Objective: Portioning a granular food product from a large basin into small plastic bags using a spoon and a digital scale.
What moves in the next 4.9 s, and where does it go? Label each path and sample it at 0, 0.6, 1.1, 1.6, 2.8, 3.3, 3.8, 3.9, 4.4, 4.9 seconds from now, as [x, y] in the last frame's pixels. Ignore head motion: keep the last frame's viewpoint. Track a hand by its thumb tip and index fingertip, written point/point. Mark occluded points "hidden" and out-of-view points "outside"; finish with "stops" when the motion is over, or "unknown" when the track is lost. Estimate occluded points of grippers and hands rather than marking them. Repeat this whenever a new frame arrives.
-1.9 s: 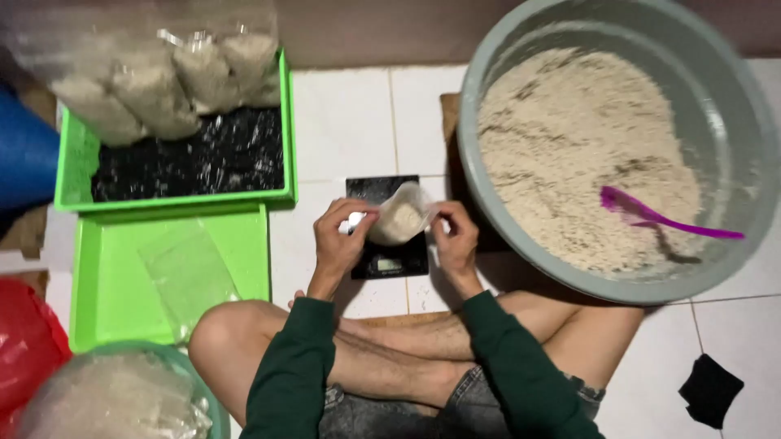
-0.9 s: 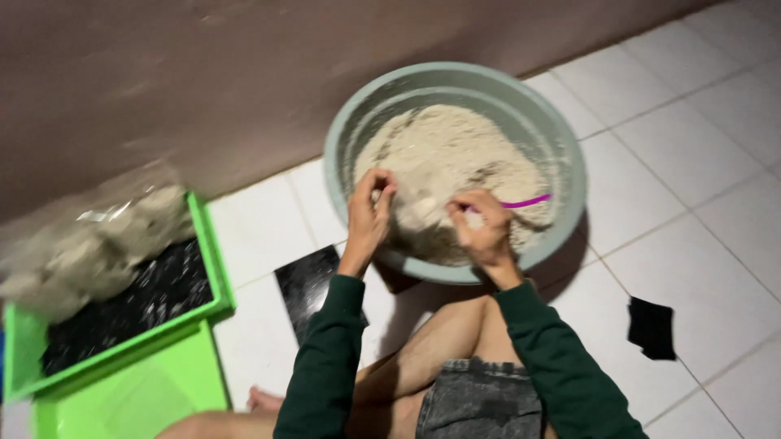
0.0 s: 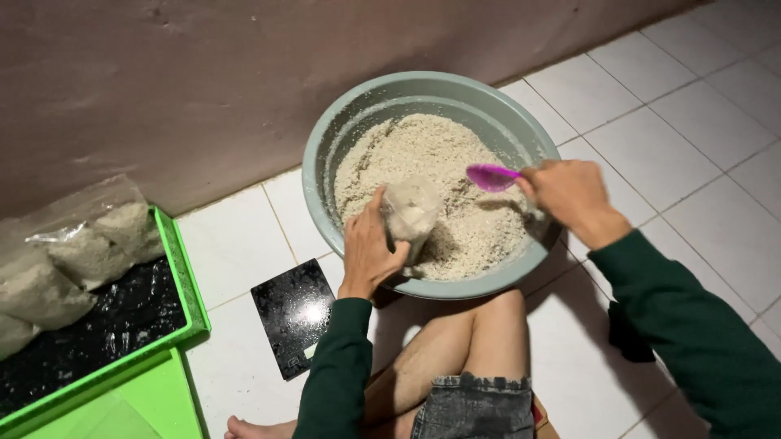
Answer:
clear plastic bag of grains: [411, 217] [409, 224] [415, 223] [419, 225] [418, 225] [411, 224] [401, 234] [401, 232] [349, 223] [271, 336]
purple plastic spoon: [512, 178] [449, 191] [448, 195] [456, 195] [529, 154] [494, 212] [500, 219] stops
left hand: [402, 244]/[382, 185] [406, 243]/[383, 195] [404, 243]/[387, 198] [414, 237]/[392, 203] [415, 237]/[388, 204] [389, 220]/[381, 203] [382, 221]/[377, 221] [374, 219]/[370, 222] [316, 216]/[311, 219] [241, 348]/[240, 347]
right hand: [524, 181]/[529, 180] [463, 189]/[470, 190] [456, 188]/[482, 192] [459, 188]/[464, 185] [557, 163]/[552, 161] [513, 219]/[513, 205] [427, 241]/[426, 235] [429, 230]/[432, 225] [388, 200]/[393, 200] [300, 315]/[294, 314]

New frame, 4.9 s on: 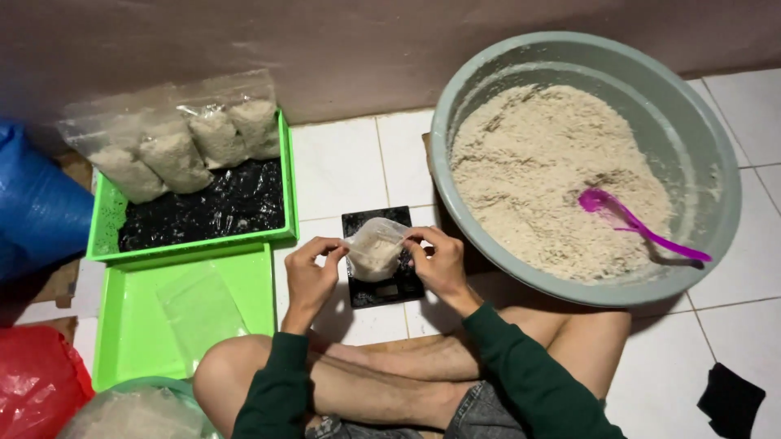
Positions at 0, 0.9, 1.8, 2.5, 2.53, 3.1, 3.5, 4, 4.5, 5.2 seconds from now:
clear plastic bag of grains: [376, 250] [381, 232] [389, 245] [380, 234] [380, 233] [375, 245] stops
left hand: [345, 250]/[347, 249] [357, 232]/[356, 224] [352, 272]/[352, 249] [388, 270]/[365, 204] [389, 268]/[368, 204] [379, 244]/[378, 233] [363, 239]/[360, 230] [357, 234]/[357, 232] [360, 236]/[359, 234] [369, 239]/[367, 235]
right hand: [407, 241]/[404, 238] [406, 233]/[404, 225] [418, 242]/[408, 229] [393, 247]/[400, 202] [392, 248]/[400, 203] [386, 244]/[393, 230] [387, 237]/[393, 231] [385, 237]/[390, 230] [383, 239]/[388, 233] [371, 242]/[382, 234]

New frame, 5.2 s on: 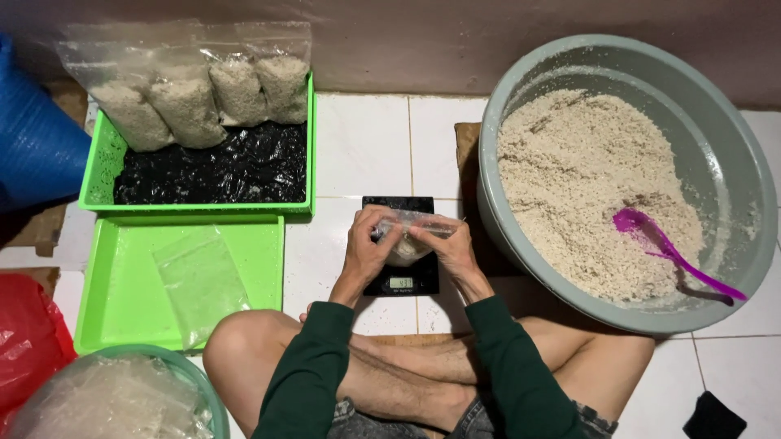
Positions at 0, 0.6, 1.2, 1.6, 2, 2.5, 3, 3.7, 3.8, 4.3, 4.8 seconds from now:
right hand: [404, 231]/[414, 224] [401, 231]/[410, 222] [410, 232]/[416, 224] [409, 233]/[417, 227] [412, 235]/[418, 227] [418, 234]/[424, 228] [423, 236]/[428, 226] [431, 232]/[435, 226] [431, 230]/[435, 226] [441, 229]/[445, 226] [438, 230]/[438, 227]

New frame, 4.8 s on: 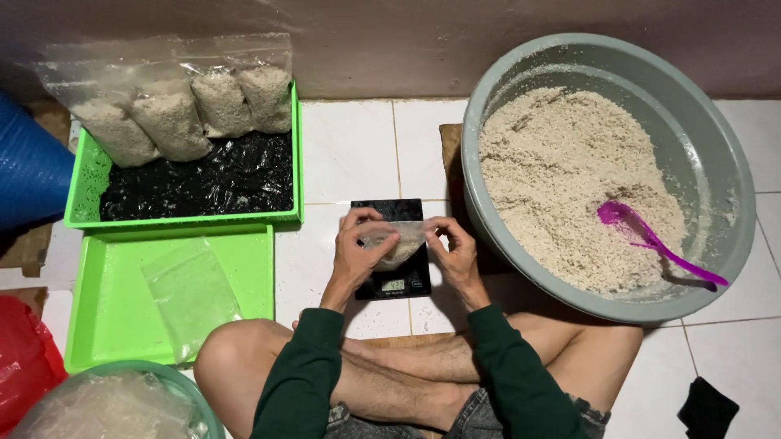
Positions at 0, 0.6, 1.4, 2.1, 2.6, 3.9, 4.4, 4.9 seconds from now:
clear plastic bag of grains: [394, 243] [396, 245] [393, 236] [386, 238] [370, 240] [227, 109] [228, 101] [216, 117]
left hand: [398, 239]/[393, 231] [402, 242]/[398, 233] [379, 228]/[371, 226] [363, 237]/[360, 237] [406, 285]/[346, 253] [233, 136]/[169, 123] [227, 134]/[206, 132] [223, 177]/[206, 160]
right hand: [425, 232]/[425, 229] [399, 239]/[403, 233] [412, 229]/[415, 222] [409, 239]/[410, 237] [391, 255]/[394, 254] unknown

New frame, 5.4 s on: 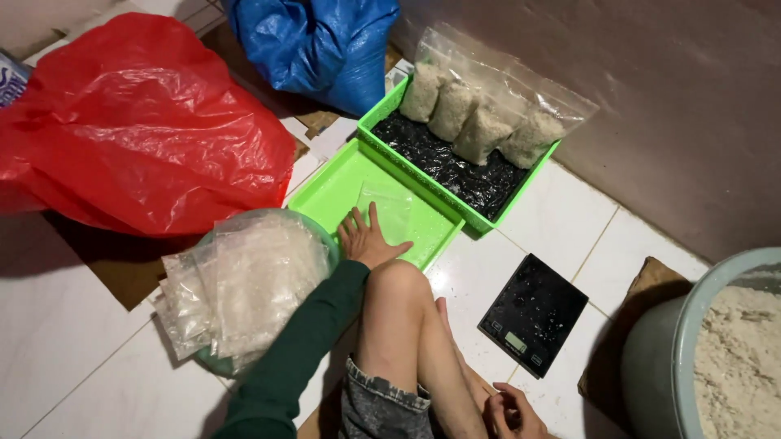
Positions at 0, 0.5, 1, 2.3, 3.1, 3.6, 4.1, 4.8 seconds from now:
empty clear zip bag: [386, 213] [381, 195] [618, 311] [587, 377] [616, 358] [590, 372] [587, 366] [616, 391]
left hand: [409, 245]/[369, 201] [387, 244]/[364, 180] [594, 358]/[617, 272] [586, 418]/[618, 365] [602, 384]/[618, 342] [586, 387]/[587, 330] [593, 404]/[629, 350] [570, 332]/[574, 331]
right hand: [494, 403]/[497, 388] [492, 409]/[494, 393] [587, 389]/[601, 365] [552, 381]/[597, 348] [624, 391]/[646, 384] [616, 376]/[627, 367] [580, 396]/[623, 357] [588, 380]/[646, 357]

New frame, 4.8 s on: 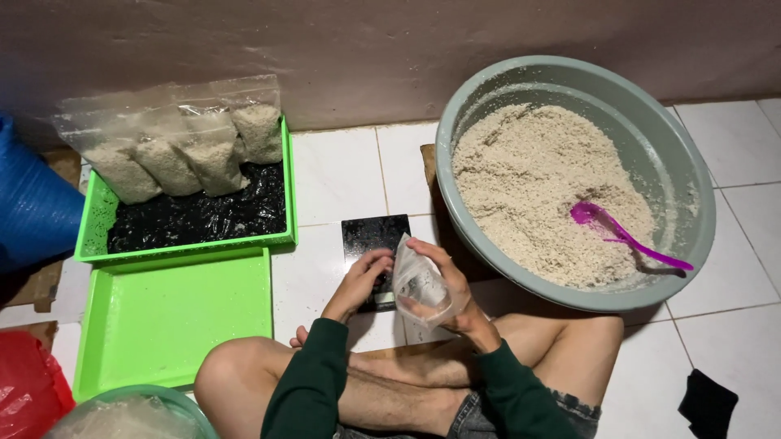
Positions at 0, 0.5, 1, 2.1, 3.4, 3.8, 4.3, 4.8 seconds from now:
purple plastic spoon: [624, 235] [624, 235] [624, 235] [624, 235] [624, 235] [624, 235] [624, 235] [616, 215]
empty clear zip bag: [423, 285] [422, 290] [424, 291] [432, 293] [421, 268] [401, 287] [484, 243] [581, 202]
left hand: [385, 260]/[391, 253] [377, 255]/[392, 255] [380, 256]/[391, 260] [392, 257]/[405, 252] [418, 328]/[402, 235] [421, 311]/[412, 254] [518, 277]/[508, 202] [597, 227]/[589, 154]
right hand: [398, 300]/[413, 249] [408, 312]/[413, 256] [407, 313]/[415, 255] [406, 305]/[423, 255] [400, 286]/[426, 244] [389, 324]/[399, 268] [505, 311]/[502, 245] [633, 235]/[641, 211]

